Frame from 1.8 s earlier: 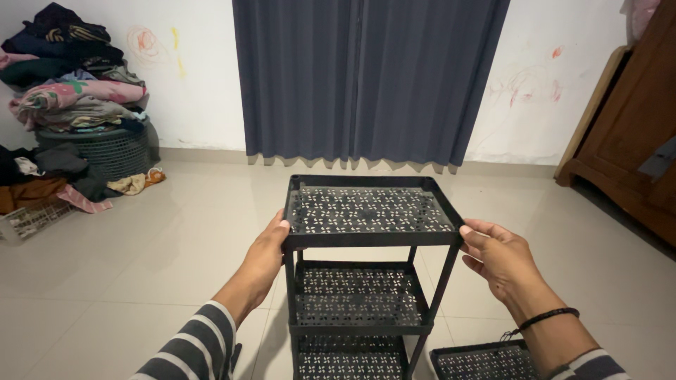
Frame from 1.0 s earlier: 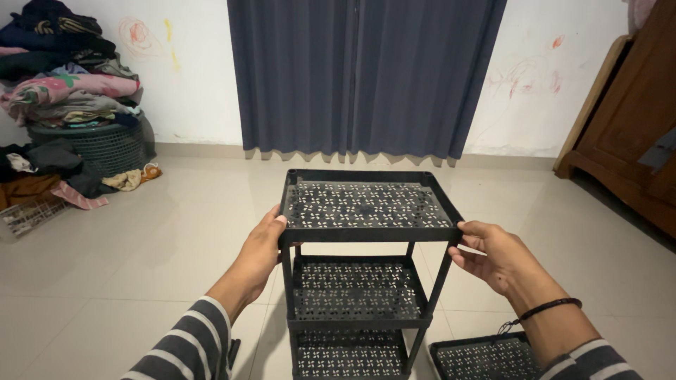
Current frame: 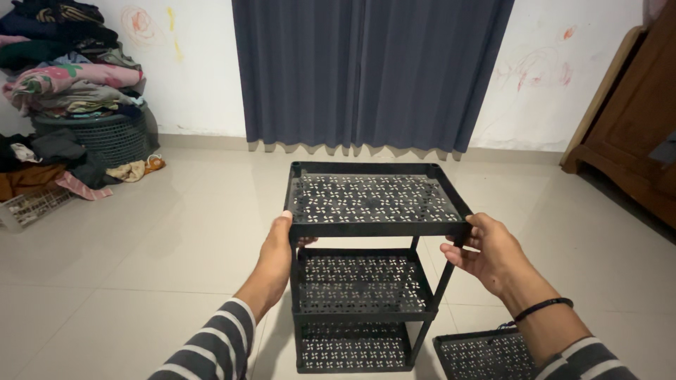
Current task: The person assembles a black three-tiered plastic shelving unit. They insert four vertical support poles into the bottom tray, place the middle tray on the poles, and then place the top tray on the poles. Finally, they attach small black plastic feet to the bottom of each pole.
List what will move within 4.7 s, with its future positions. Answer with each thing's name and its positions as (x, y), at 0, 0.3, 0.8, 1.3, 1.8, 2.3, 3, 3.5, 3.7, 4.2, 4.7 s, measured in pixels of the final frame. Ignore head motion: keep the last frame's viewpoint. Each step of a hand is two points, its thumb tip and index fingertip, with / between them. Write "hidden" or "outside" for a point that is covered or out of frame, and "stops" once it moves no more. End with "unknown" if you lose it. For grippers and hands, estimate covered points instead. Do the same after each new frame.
left hand: (283, 214)/(308, 224) (281, 207)/(303, 227) (279, 209)/(286, 248) (280, 214)/(294, 245) (277, 216)/(300, 240) (275, 215)/(289, 244) (291, 204)/(285, 202) (385, 242)/(379, 223) (415, 272)/(411, 244) (376, 261)/(393, 243) (296, 225)/(298, 213)
right hand: (473, 218)/(458, 230) (467, 217)/(448, 231) (472, 210)/(458, 245) (472, 215)/(462, 247) (471, 219)/(457, 238) (469, 219)/(454, 234) (439, 233)/(427, 236) (451, 230)/(450, 211) (445, 234)/(445, 217) (439, 227)/(438, 221) (456, 210)/(451, 212)

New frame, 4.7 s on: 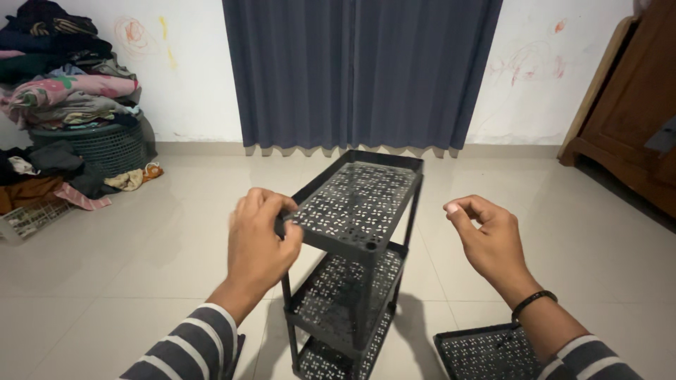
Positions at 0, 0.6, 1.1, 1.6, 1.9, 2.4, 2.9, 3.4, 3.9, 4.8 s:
black three-tier plastic shelving unit: (349, 274) (365, 278) stops
left hand: (291, 225)/(293, 213) (317, 252)/(314, 229) (291, 245)/(293, 207) (284, 239)/(285, 207) (282, 239)/(283, 205) (279, 213)/(278, 211) (272, 207)/(286, 248) (272, 211)/(294, 240) (272, 215)/(295, 238) (278, 212)/(291, 244)
right hand: (450, 207)/(446, 210) (470, 218)/(482, 201) (452, 227)/(464, 190) (447, 235)/(455, 200) (443, 239)/(453, 204) (470, 209)/(443, 221) (474, 205)/(454, 247) (467, 215)/(458, 251) (467, 219)/(454, 236) (471, 214)/(452, 234)

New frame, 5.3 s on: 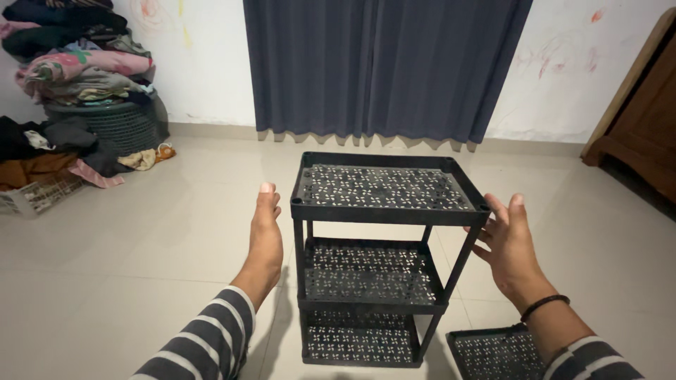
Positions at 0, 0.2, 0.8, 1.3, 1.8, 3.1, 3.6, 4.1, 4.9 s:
bunch of black plastic poles: (224, 358) (224, 358) (224, 358) (224, 358) (224, 358) outside (201, 372) (210, 362) (213, 364)
left hand: (267, 189)/(271, 186) (266, 191)/(271, 188) (205, 191)/(217, 207) (205, 265)/(206, 259) (225, 369)/(218, 361) outside (220, 373)/(206, 373) (232, 374)/(221, 370) outside/(220, 379)
right hand: (520, 197)/(486, 197) (520, 198)/(487, 197) (459, 169)/(459, 201) (235, 278)/(240, 281) (255, 366)/(277, 354) outside outside outside outside

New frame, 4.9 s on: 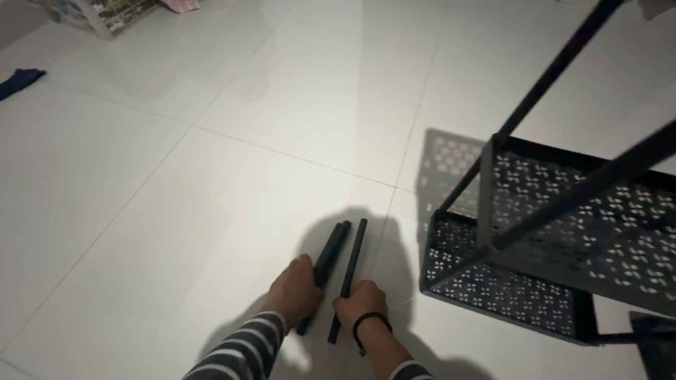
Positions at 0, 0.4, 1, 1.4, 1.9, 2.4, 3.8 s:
black plastic support pole: (348, 281) (356, 277) (364, 279) (371, 228) hidden hidden hidden
bunch of black plastic poles: (321, 277) (321, 275) (325, 282) (332, 218) hidden hidden hidden
left hand: (318, 288)/(307, 270) (321, 286)/(306, 268) (322, 296)/(309, 287) (335, 228)/(310, 214) outside unknown
right hand: (337, 303)/(347, 303) (344, 297)/(353, 296) (350, 300)/(361, 298) (353, 251)/(360, 248) (570, 56)/(547, 55) unknown

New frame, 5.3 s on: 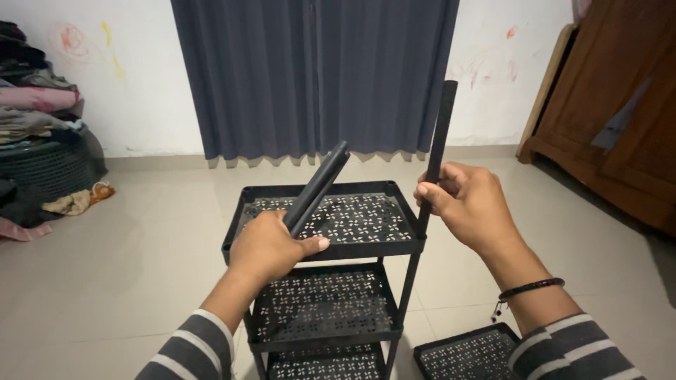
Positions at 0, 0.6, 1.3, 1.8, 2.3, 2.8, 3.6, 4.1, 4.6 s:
black plastic support pole: hidden hidden hidden hidden hidden (233, 163) (238, 161) (217, 158) (204, 160)
bunch of black plastic poles: (301, 209) (304, 209) (306, 207) (304, 202) (287, 187) (235, 161) (214, 244) (221, 255) (221, 261)
left hand: (327, 245)/(295, 243) (327, 249)/(295, 251) (331, 245)/(300, 242) (327, 220)/(300, 239) (307, 194)/(288, 221) (249, 146)/(266, 177) (241, 224)/(244, 239) (241, 225)/(243, 249) (237, 221)/(248, 253)
right hand: (420, 186)/(420, 186) (415, 154)/(420, 177) (430, 112)/(424, 147) (426, 127)/(428, 151) (382, 150)/(382, 137) (249, 226)/(256, 201) (242, 226)/(239, 218) (235, 224)/(230, 217) (230, 228)/(220, 224)

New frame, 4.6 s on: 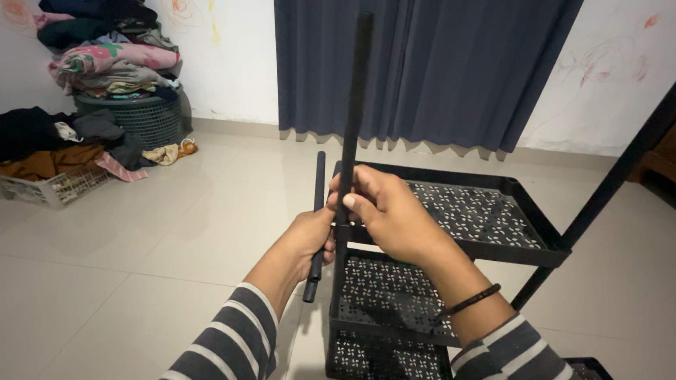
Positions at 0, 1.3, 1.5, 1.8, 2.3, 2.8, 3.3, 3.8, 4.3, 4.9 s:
black three-tier plastic shelving unit: (416, 283) (416, 283) (416, 283) (414, 281) (403, 282) (425, 292) (418, 280) (405, 280) (401, 281) (412, 287)
black plastic support pole: (354, 119) (345, 134) (349, 130) (379, 140) (505, 164) (613, 178) (635, 144) stops
bunch of black plastic poles: (317, 227) (315, 229) (315, 228) (301, 220) (258, 210) (283, 210) (291, 209) (282, 203) (280, 204) (312, 208)
left hand: (338, 190)/(343, 224) (334, 201)/(337, 224) (334, 197)/(332, 221) (321, 191)/(325, 213) (275, 188)/(279, 202) (306, 193)/(304, 207) (313, 192)/(310, 210) (308, 188)/(302, 197) (304, 189)/(304, 199) (342, 199)/(337, 200)
right hand: (344, 196)/(333, 190) (333, 168)/(341, 163) (335, 184)/(339, 179) (352, 200)/(351, 190) (457, 244)/(443, 232) (555, 247)/(528, 235) (596, 196)/(600, 189) (520, 237)/(539, 254) (527, 210)/(521, 222) (537, 220)/(526, 222)

